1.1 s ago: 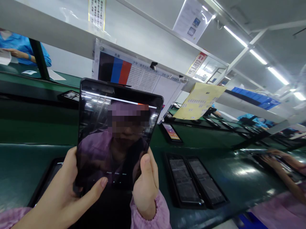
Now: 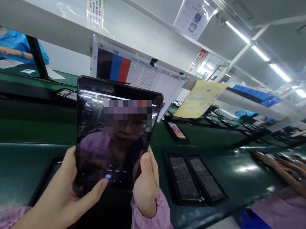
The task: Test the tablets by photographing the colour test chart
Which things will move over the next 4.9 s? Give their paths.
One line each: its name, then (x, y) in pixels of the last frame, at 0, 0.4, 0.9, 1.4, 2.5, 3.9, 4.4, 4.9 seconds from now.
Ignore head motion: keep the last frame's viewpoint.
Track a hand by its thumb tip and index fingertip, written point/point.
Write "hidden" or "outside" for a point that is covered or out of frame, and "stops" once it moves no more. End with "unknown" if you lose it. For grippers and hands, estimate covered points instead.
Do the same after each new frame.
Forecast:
black tablet: (117, 134) (117, 134) (116, 133) (117, 133) (116, 177) (114, 184) stops
black tablet: (52, 174) (52, 174) (52, 174) (52, 174) (63, 192) (67, 191) (60, 196) (100, 147)
left hand: (104, 169)/(95, 154) (104, 171)/(95, 151) (104, 169)/(94, 148) (105, 171)/(95, 148) (82, 139)/(79, 142) (62, 154)/(60, 156) (39, 154)/(54, 157) (78, 167)/(69, 127)
right hand: (144, 151)/(136, 139) (144, 151)/(136, 138) (143, 152)/(137, 140) (144, 152)/(136, 139) (131, 165)/(128, 168) unknown

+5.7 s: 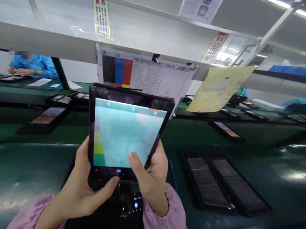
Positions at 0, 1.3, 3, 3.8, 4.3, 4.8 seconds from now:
black tablet: (127, 135) (128, 136) (128, 130) (76, 184) (80, 184) (80, 184)
folded white cloth: (154, 161) (154, 161) (154, 161) (154, 161) (150, 162) (141, 146)
left hand: (115, 171)/(94, 132) (116, 171)/(95, 130) (84, 171)/(89, 140) (53, 200)/(51, 187) (39, 199)/(43, 181) (91, 214)/(101, 188)
right hand: (131, 150)/(138, 133) (132, 149)/(136, 133) (140, 154)/(143, 133) (119, 203)/(125, 165) (145, 164)/(155, 148) (140, 152)/(144, 140)

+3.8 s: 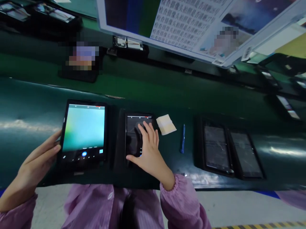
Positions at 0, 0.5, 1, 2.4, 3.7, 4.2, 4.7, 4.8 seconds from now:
folded white cloth: (166, 125) (165, 124) (161, 106) (154, 108) (186, 115) (171, 108) (160, 110) (159, 111)
left hand: (62, 143)/(62, 130) (48, 141)/(50, 125) (102, 160)/(110, 143) (85, 156)/(86, 144) unknown
right hand: (129, 153)/(138, 124) (159, 126)/(175, 111) (159, 113)/(168, 98) (153, 115)/(157, 104) (184, 121)/(190, 106) (175, 113)/(171, 98) (167, 112)/(152, 106) (166, 112)/(151, 106)

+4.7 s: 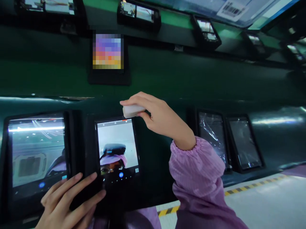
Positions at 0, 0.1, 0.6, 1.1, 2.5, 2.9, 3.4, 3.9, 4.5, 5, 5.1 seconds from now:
folded white cloth: (133, 110) (132, 110) (130, 109) (133, 107) (54, 98) (52, 98) (161, 120) (166, 128) stops
left hand: (96, 197)/(104, 193) (100, 196)/(107, 190) (113, 191)/(121, 178) (52, 189)/(55, 182) (36, 190)/(40, 180) (28, 195)/(38, 185) (25, 200)/(15, 196) outside (62, 114)/(54, 98) (66, 113)/(54, 92) (66, 113)/(55, 92)
right hand: (146, 110)/(121, 105) (146, 110)/(121, 105) (145, 111)/(120, 104) (141, 107)/(119, 100) (62, 95)/(22, 88) (62, 97)/(18, 88) (155, 130)/(149, 116) (121, 173)/(124, 141) (133, 124)/(131, 114) (134, 126)/(132, 120) (134, 126)/(133, 120)

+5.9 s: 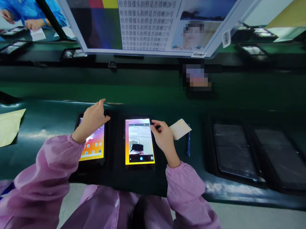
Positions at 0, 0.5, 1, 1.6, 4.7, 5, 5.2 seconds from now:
black tablet: (197, 77) (197, 77) (197, 77) (197, 77) (259, 71) (250, 59) (224, 71)
left hand: (107, 115)/(104, 100) (106, 114)/(101, 101) (90, 129)/(83, 117) (108, 118)/(105, 106) unknown
right hand: (152, 125)/(151, 122) (152, 125)/(151, 122) (152, 127)/(151, 124) (152, 127)/(151, 121) (261, 77)/(264, 79) (264, 70)/(257, 71) (231, 88)/(233, 87)

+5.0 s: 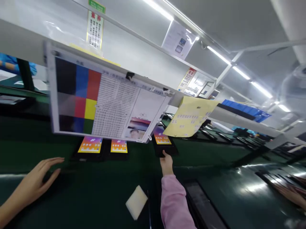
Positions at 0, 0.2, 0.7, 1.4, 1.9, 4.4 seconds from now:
black tablet: (162, 136) (151, 145) (26, 218) (9, 223) (24, 208) (65, 188)
left hand: (60, 171)/(62, 161) (65, 181)/(75, 172) (13, 184)/(38, 188) (15, 185)/(24, 178) (16, 186)/(23, 179) (56, 223)/(62, 181)
right hand: (169, 143)/(167, 142) (156, 156)/(158, 153) outside outside/(74, 182) (51, 223)/(75, 183) (90, 181)/(91, 176)

